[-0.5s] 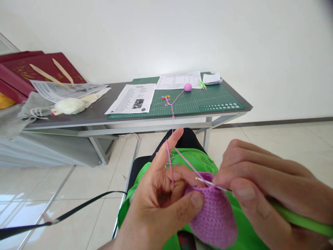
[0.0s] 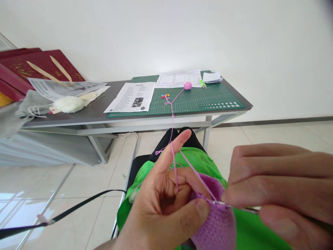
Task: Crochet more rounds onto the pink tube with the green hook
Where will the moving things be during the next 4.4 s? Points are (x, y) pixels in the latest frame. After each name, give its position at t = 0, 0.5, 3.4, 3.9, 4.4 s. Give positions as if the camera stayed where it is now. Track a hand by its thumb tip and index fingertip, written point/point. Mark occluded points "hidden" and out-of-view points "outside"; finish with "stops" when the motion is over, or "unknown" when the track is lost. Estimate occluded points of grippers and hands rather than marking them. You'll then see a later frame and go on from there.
pink crocheted tube: (214, 217) (216, 218) (217, 218) (199, 183) (186, 170)
green crochet hook: (291, 217) (270, 228) hidden (219, 198) (231, 210)
left hand: (211, 194)/(181, 129) (209, 193)/(184, 129) (220, 199)/(192, 136) (214, 199)/(183, 133) (196, 169)/(159, 127)

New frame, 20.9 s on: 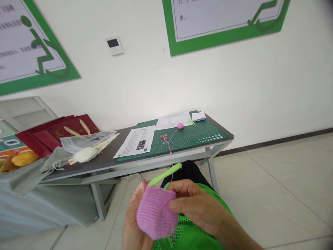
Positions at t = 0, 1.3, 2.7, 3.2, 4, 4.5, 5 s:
pink crocheted tube: (157, 212) (162, 224) (166, 227) (167, 229) (150, 211) (150, 223) (150, 224)
green crochet hook: (163, 176) (173, 193) (188, 206) (172, 196) (154, 185) (149, 194) (150, 195)
left hand: (146, 186)/(147, 186) (148, 191)/(151, 190) (148, 191)/(153, 200) unknown
right hand: (168, 211)/(163, 206) outside/(176, 244) (179, 247)/(176, 237) (181, 241)/(184, 232) outside/(152, 187) outside/(153, 196) outside/(154, 197)

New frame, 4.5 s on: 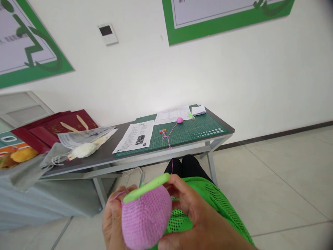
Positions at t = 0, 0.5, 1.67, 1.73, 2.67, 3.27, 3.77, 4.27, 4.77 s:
pink crocheted tube: (146, 219) (147, 220) (151, 218) (152, 218) (157, 208) (158, 210) (158, 209) (157, 208) (165, 211)
green crochet hook: (146, 189) (146, 191) (157, 195) (158, 195) (174, 198) (179, 202) (176, 196) (168, 186) (183, 190)
left hand: (118, 197)/(121, 195) (118, 195)/(120, 195) (120, 205)/(131, 208) (120, 206)/(132, 208) (140, 222)/(145, 226) (143, 223)/(147, 236) (138, 223)/(145, 227) (129, 206)/(135, 207) (145, 195)/(153, 210)
right hand: outside/(149, 191) outside/(150, 193) (160, 238)/(153, 192) (160, 236)/(153, 192) outside/(154, 182) outside/(153, 185) outside/(148, 192) outside/(152, 186) (169, 218)/(162, 177)

